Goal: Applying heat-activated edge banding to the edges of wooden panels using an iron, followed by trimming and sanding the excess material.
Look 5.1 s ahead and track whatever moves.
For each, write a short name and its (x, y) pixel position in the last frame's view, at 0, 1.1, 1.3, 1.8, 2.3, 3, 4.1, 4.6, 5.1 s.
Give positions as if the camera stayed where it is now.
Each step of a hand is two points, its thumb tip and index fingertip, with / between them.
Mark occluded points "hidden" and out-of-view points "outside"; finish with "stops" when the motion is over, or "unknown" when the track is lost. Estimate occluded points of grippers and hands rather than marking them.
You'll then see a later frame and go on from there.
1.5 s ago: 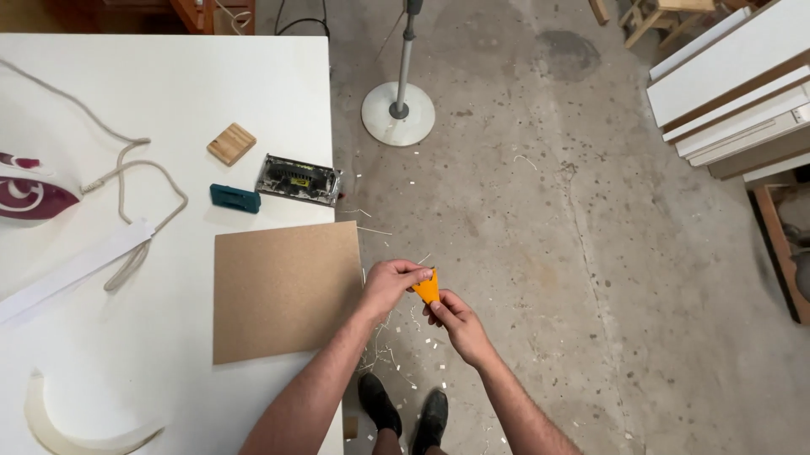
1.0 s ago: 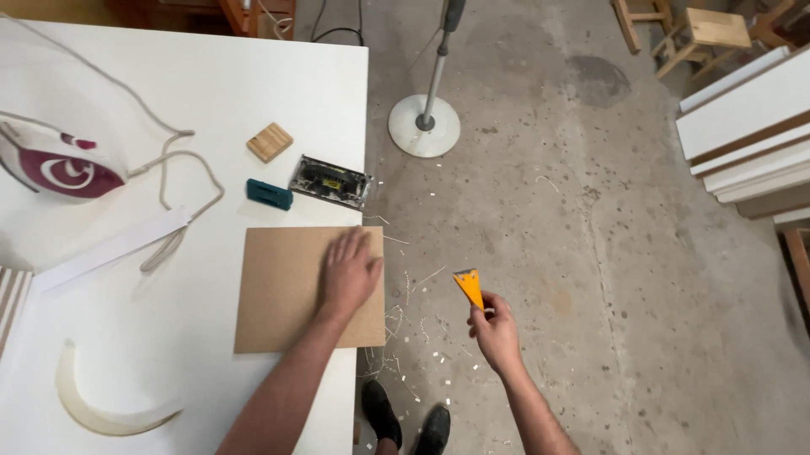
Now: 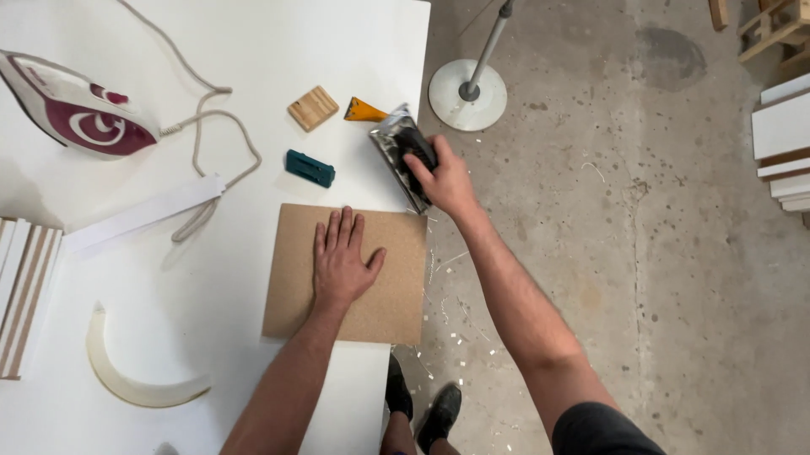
black and metal hand sander: (406, 157) (430, 240) (424, 324) (420, 343) (417, 320) (432, 271) (419, 272) (475, 389) (530, 397)
square brown fiberboard panel: (347, 273) (347, 273) (347, 273) (347, 273) (347, 273) (347, 273) (347, 273) (347, 273) (358, 300)
left hand: (386, 249)/(362, 216) (385, 246)/(364, 215) (382, 244)/(363, 215) (382, 242)/(363, 212) (378, 242)/(363, 215) (378, 243)/(363, 216) (379, 242)/(365, 214) (399, 289)/(387, 247) (416, 373)/(418, 324)
right hand: (412, 163)/(424, 154) (434, 232)/(437, 232) (429, 301)/(432, 298) (423, 322)/(432, 323) (415, 307)/(428, 309) (434, 254)/(436, 259) (421, 271)/(435, 274) (477, 385)/(482, 380) (533, 389)/(534, 387)

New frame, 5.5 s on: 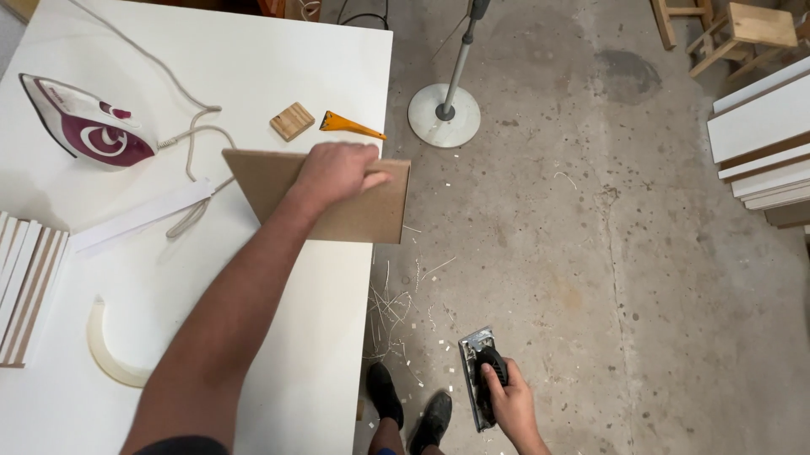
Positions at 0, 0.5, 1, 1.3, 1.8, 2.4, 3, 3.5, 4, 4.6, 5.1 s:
black and metal hand sander: (483, 378) (476, 362) (343, 165) stops
teal edge banding trimmer: (286, 175) (286, 175) (286, 175) (286, 175) (319, 189) (401, 353) (399, 341) (404, 252) (448, 221) (397, 348) (398, 317)
square brown fiberboard panel: (324, 198) (326, 265) (323, 280) stops
left hand: (389, 180)/(365, 170) (389, 225)/(377, 209) (365, 248)/(342, 219) stops
right hand: (487, 368)/(489, 369) (480, 352)/(486, 346) (344, 168)/(342, 151) (292, 158)/(297, 136) (308, 185)/(313, 157) (404, 339)/(400, 332) (399, 325)/(396, 319) (402, 236)/(403, 235) (442, 209)/(452, 206) (398, 335)/(397, 324) (393, 303)/(396, 297)

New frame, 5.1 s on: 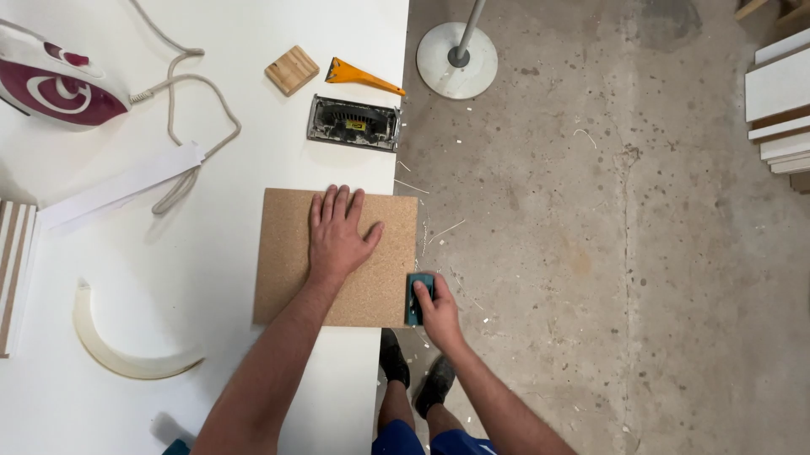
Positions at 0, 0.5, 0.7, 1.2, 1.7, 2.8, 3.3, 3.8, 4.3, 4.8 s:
black and metal hand sander: (353, 124) (353, 124) (353, 124) (353, 124) (378, 115) (419, 274) (416, 234) (417, 218) (420, 264) (417, 319)
teal edge banding trimmer: (419, 298) (448, 138) (446, 94) (366, 56) (371, 62) stops
left hand: (383, 225)/(361, 192) (383, 226)/(361, 193) (383, 226)/(361, 193) (382, 225)/(361, 191) (381, 225)/(358, 192) (373, 216)/(355, 194) (368, 214)/(355, 194) stops
right hand: (414, 284)/(416, 277) (442, 128)/(451, 125) (444, 98)/(455, 81) (369, 54)/(369, 36) (387, 112)/(392, 103) (425, 262)/(430, 263) (419, 229)/(427, 232) (424, 212)/(427, 215) (426, 252)/(428, 252) (421, 293)/(426, 293)

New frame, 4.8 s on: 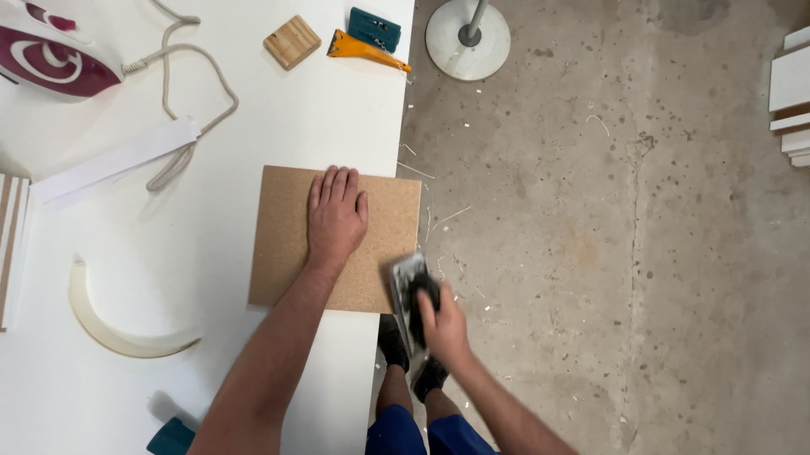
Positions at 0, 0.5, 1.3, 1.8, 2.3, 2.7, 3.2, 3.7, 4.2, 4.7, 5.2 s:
orange razor scraper: (364, 51) (364, 51) (431, 37) (409, 354) (404, 340) (412, 281) (427, 208) (470, 260) (503, 233) (358, 67) (358, 71)
black and metal hand sander: (416, 303) (388, 117) (353, 116) (353, 116) (353, 116) (353, 116) (353, 116) (353, 116) (353, 116) (353, 116) (372, 118)
left hand: (365, 192)/(355, 170) (368, 195)/(357, 173) (367, 197)/(354, 172) (367, 196)/(355, 172) (368, 198)/(355, 173) (367, 196)/(357, 174) (369, 197)/(359, 175) (482, 242)/(476, 231) (411, 212)/(398, 180) (384, 215)/(363, 177) (382, 217)/(362, 180)
right hand: (421, 277)/(427, 277) (384, 114)/(394, 105) (420, 58)/(432, 61) (410, 351)/(397, 356) (404, 335)/(394, 340) (413, 271)/(401, 275) (432, 199)/(420, 203) (474, 264)/(461, 266) (501, 245)/(506, 232) (366, 72)/(365, 58) (377, 124)/(383, 98)

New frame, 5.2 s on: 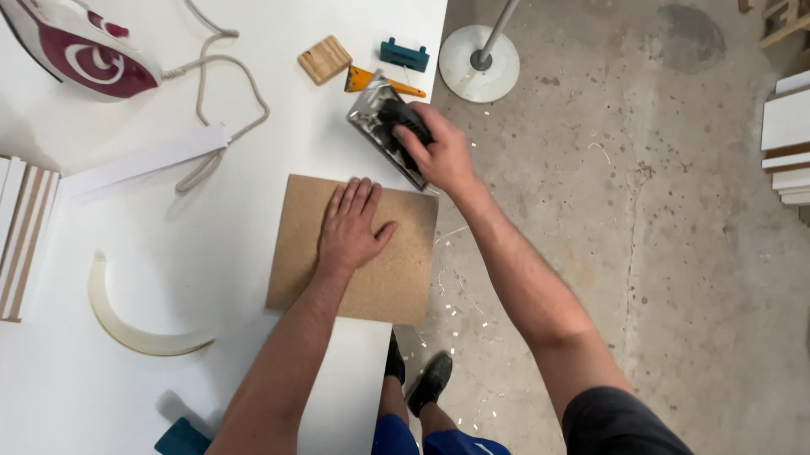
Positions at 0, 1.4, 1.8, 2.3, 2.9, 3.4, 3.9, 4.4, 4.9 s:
black and metal hand sander: (395, 130) (430, 317) (419, 305) (419, 320) (443, 222) (439, 236) (421, 315) (422, 325) (371, 126)
left hand: (395, 225)/(378, 188) (392, 219)/(377, 188) (382, 215)/(376, 187) stops
right hand: (399, 136)/(406, 112) (431, 290)/(438, 296) (426, 282)/(431, 288) (421, 299)/(430, 306) (446, 212)/(447, 218) (444, 224)/(445, 232) (425, 298)/(434, 301) (422, 306)/(433, 310) (365, 128)/(366, 109)

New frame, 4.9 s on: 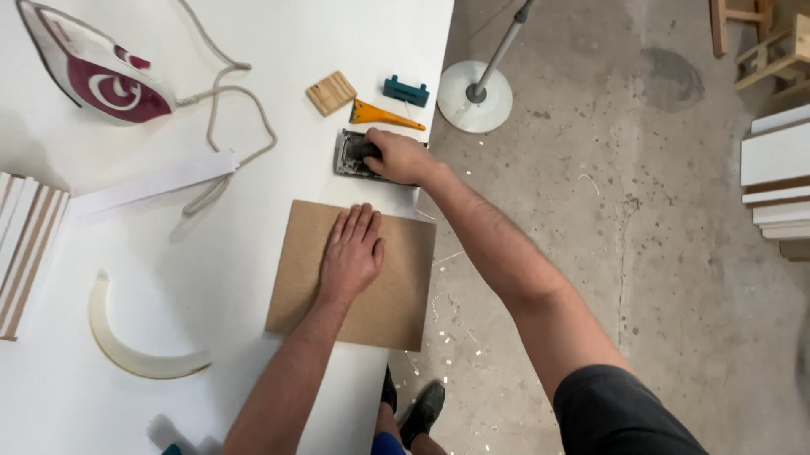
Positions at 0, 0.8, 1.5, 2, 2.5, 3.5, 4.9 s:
black and metal hand sander: (373, 157) (371, 141) stops
square brown fiberboard panel: (352, 274) (365, 279) (411, 328) outside (570, 359) (615, 424) outside
left hand: (382, 240)/(378, 213) (431, 291)/(407, 255) (429, 358)/(420, 315) (519, 335)/(470, 387) outside outside outside
right hand: (369, 160)/(370, 142) (430, 252)/(431, 263) (455, 255)/(434, 264) (466, 345)/(460, 346) (534, 299)/(515, 308) (600, 397)/(564, 399) outside

